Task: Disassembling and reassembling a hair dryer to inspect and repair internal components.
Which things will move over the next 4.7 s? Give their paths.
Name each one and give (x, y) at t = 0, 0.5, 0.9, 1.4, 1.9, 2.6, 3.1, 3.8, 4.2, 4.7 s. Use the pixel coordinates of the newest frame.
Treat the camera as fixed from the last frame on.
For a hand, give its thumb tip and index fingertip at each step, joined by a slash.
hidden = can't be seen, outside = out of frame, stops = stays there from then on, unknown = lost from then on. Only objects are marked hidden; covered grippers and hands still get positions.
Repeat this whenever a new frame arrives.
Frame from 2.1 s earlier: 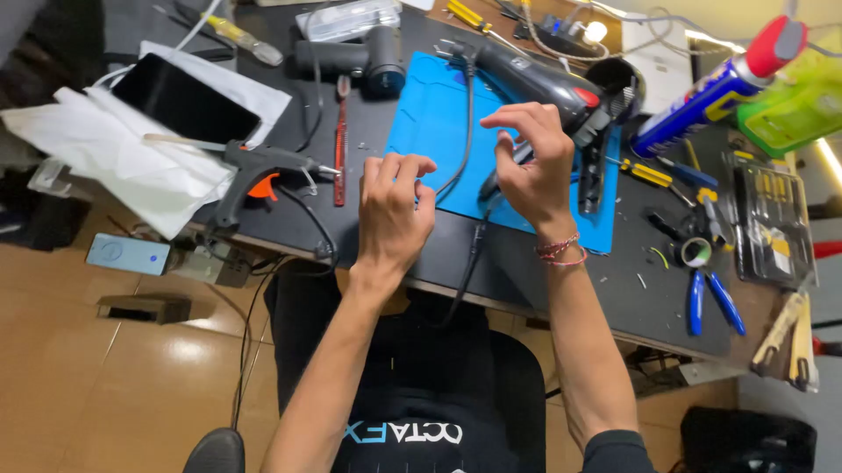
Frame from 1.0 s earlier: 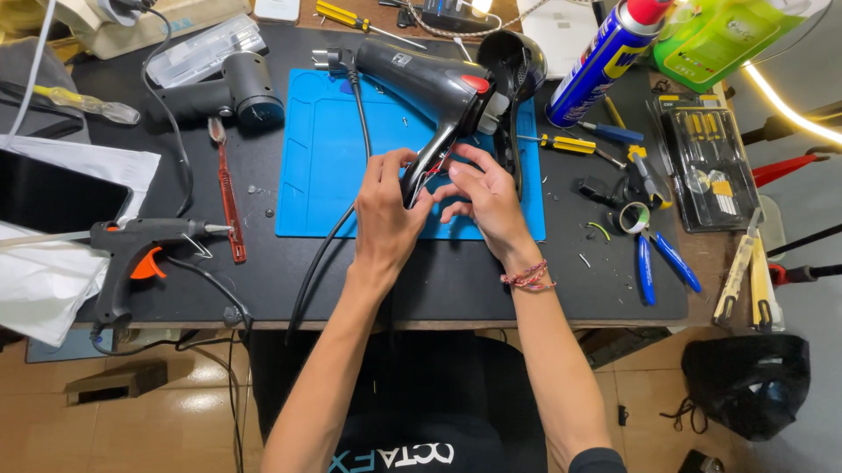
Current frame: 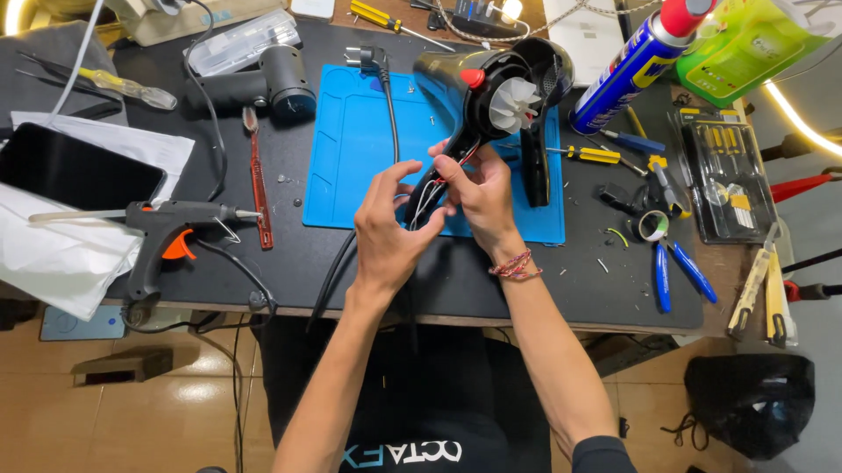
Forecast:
black hair dryer with exposed fan: (480, 112) (489, 122) (483, 128) (480, 124) (486, 123) (492, 124) (486, 125) (459, 95) (471, 85) (481, 81)
black power cord with plug: (395, 155) (389, 188) (388, 187) (388, 189) (387, 190) (389, 188) (388, 189) (397, 165) stops
left hand: (442, 208)/(417, 165) (420, 213)/(420, 200) (411, 222)/(417, 210) (405, 216)/(407, 217) (410, 253)/(404, 236) (407, 264)/(405, 236) (396, 259)/(414, 232) (395, 222)/(413, 205) (390, 222)/(408, 204) (403, 222)/(422, 207)
right hand: (436, 154)/(445, 143) (442, 158)/(458, 141) (438, 164)/(449, 140) (417, 198)/(447, 136) (418, 190)/(452, 129) (418, 193)/(461, 127) (417, 197)/(457, 127) (405, 177)/(428, 109) (413, 166)/(436, 113) (419, 165)/(451, 93)

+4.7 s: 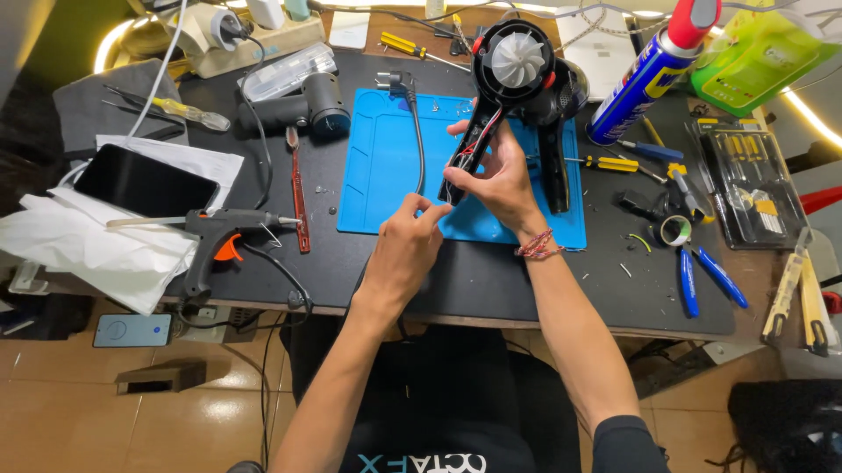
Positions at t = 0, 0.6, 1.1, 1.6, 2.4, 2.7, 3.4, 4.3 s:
black hair dryer with exposed fan: (500, 92) (498, 96) (517, 91) (512, 96) (520, 97) (522, 96) (522, 101) (530, 96)
black power cord with plug: (421, 181) (424, 168) (425, 166) (425, 168) (424, 164) (425, 162) (424, 162) (425, 170)
left hand: (430, 225)/(447, 209) (451, 220)/(468, 206) (446, 215)/(467, 183) (439, 220)/(457, 202) (431, 220)/(451, 184) (443, 198)/(453, 177) (438, 200)/(450, 190) (436, 212)/(454, 196)
right hand: (445, 171)/(473, 106) (451, 171)/(469, 116) (461, 154)/(477, 124) (453, 169)/(474, 132) (461, 167)/(485, 111) (460, 171)/(482, 116) (451, 171)/(483, 119) (457, 164)/(486, 115)

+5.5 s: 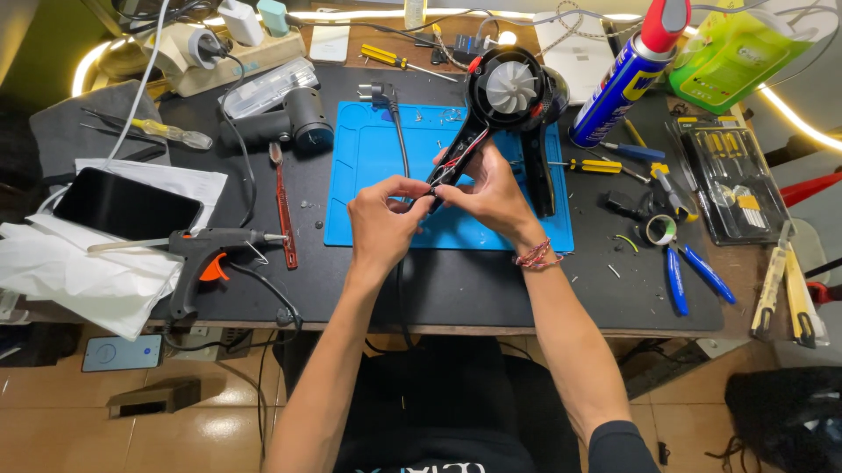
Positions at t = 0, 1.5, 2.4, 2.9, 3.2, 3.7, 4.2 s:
black power cord with plug: (405, 168) (404, 189) stops
left hand: (430, 202)/(429, 187) (418, 230)/(412, 216) (425, 224)/(422, 213) (425, 219)/(423, 210) (420, 213)/(419, 205) (423, 207)/(422, 200) (430, 208)/(422, 207)
right hand: (433, 191)/(451, 150) (445, 182)/(468, 121) (440, 188)/(455, 146) (449, 176)/(463, 131) (442, 180)/(457, 148) (445, 173)/(459, 146) (442, 179)/(454, 151)

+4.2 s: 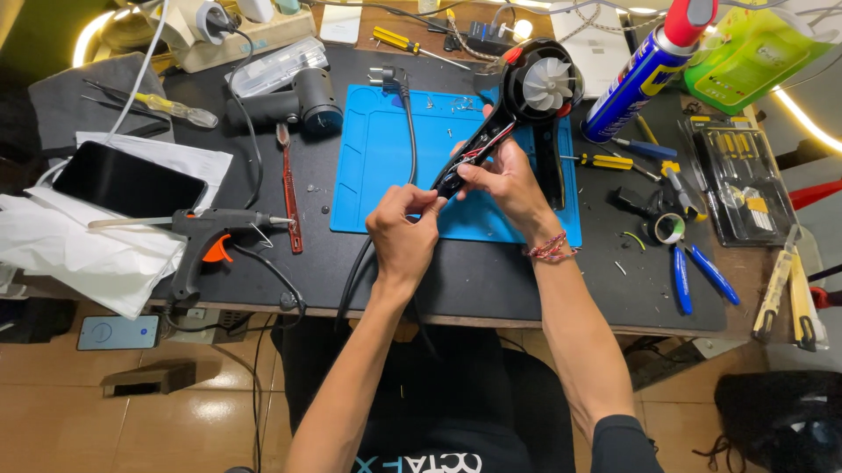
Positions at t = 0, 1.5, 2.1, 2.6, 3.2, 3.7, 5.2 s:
black hair dryer with exposed fan: (520, 102) (522, 95) (508, 87) (509, 86) (516, 89) (507, 90) (508, 95)
left hand: (441, 197)/(433, 196) (446, 186)/(441, 188) (451, 187)/(443, 168) (455, 178)/(446, 164) (463, 182)/(450, 165) (455, 179)/(448, 166) (456, 186)/(449, 174)
right hand: (456, 168)/(469, 140) (455, 171)/(484, 112) (459, 167)/(473, 105) (458, 168)/(475, 104) (456, 165)/(484, 107) (458, 166)/(478, 110) (482, 141)/(473, 114)

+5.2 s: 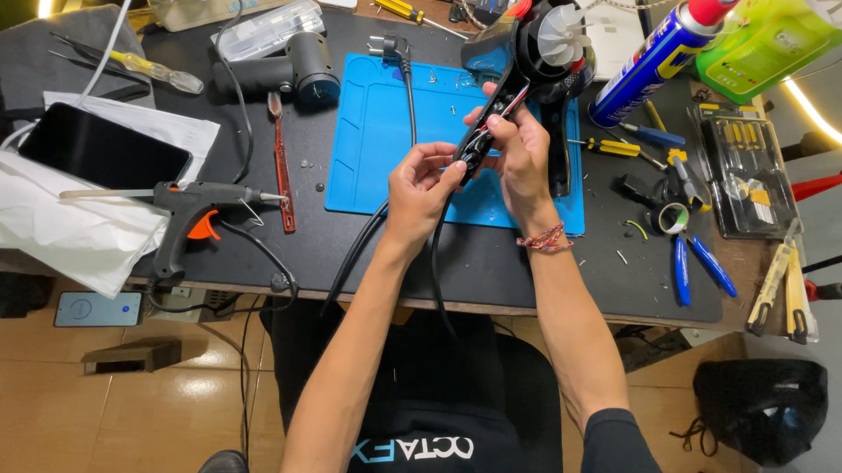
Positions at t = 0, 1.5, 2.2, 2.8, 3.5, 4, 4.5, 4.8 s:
right hand: (493, 117)/(484, 88) (494, 120)/(486, 90) (486, 122)/(480, 92) (486, 122)/(480, 93) (463, 153)/(480, 92) stops

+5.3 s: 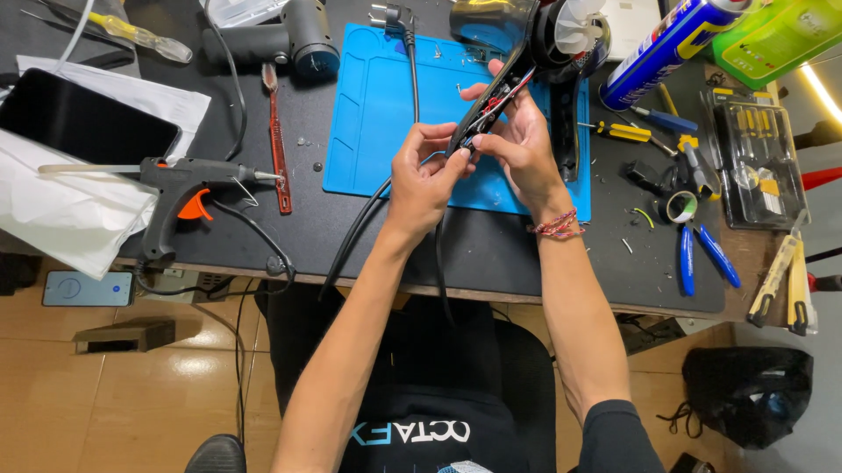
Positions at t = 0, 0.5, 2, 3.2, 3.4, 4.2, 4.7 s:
black power cord with plug: (416, 114) (415, 115) (416, 116) (413, 134) stops
left hand: (465, 151)/(456, 133) (463, 151)/(454, 133) (459, 157)/(455, 131) (462, 165)/(451, 170) (459, 164)/(454, 167) (456, 155)/(443, 155) (459, 161)/(455, 159)
right hand: (473, 138)/(490, 68) (473, 138)/(490, 64) (460, 144)/(491, 63) (470, 134)/(501, 62) (473, 137)/(496, 77) (465, 139)/(489, 87) (464, 141)/(489, 89)

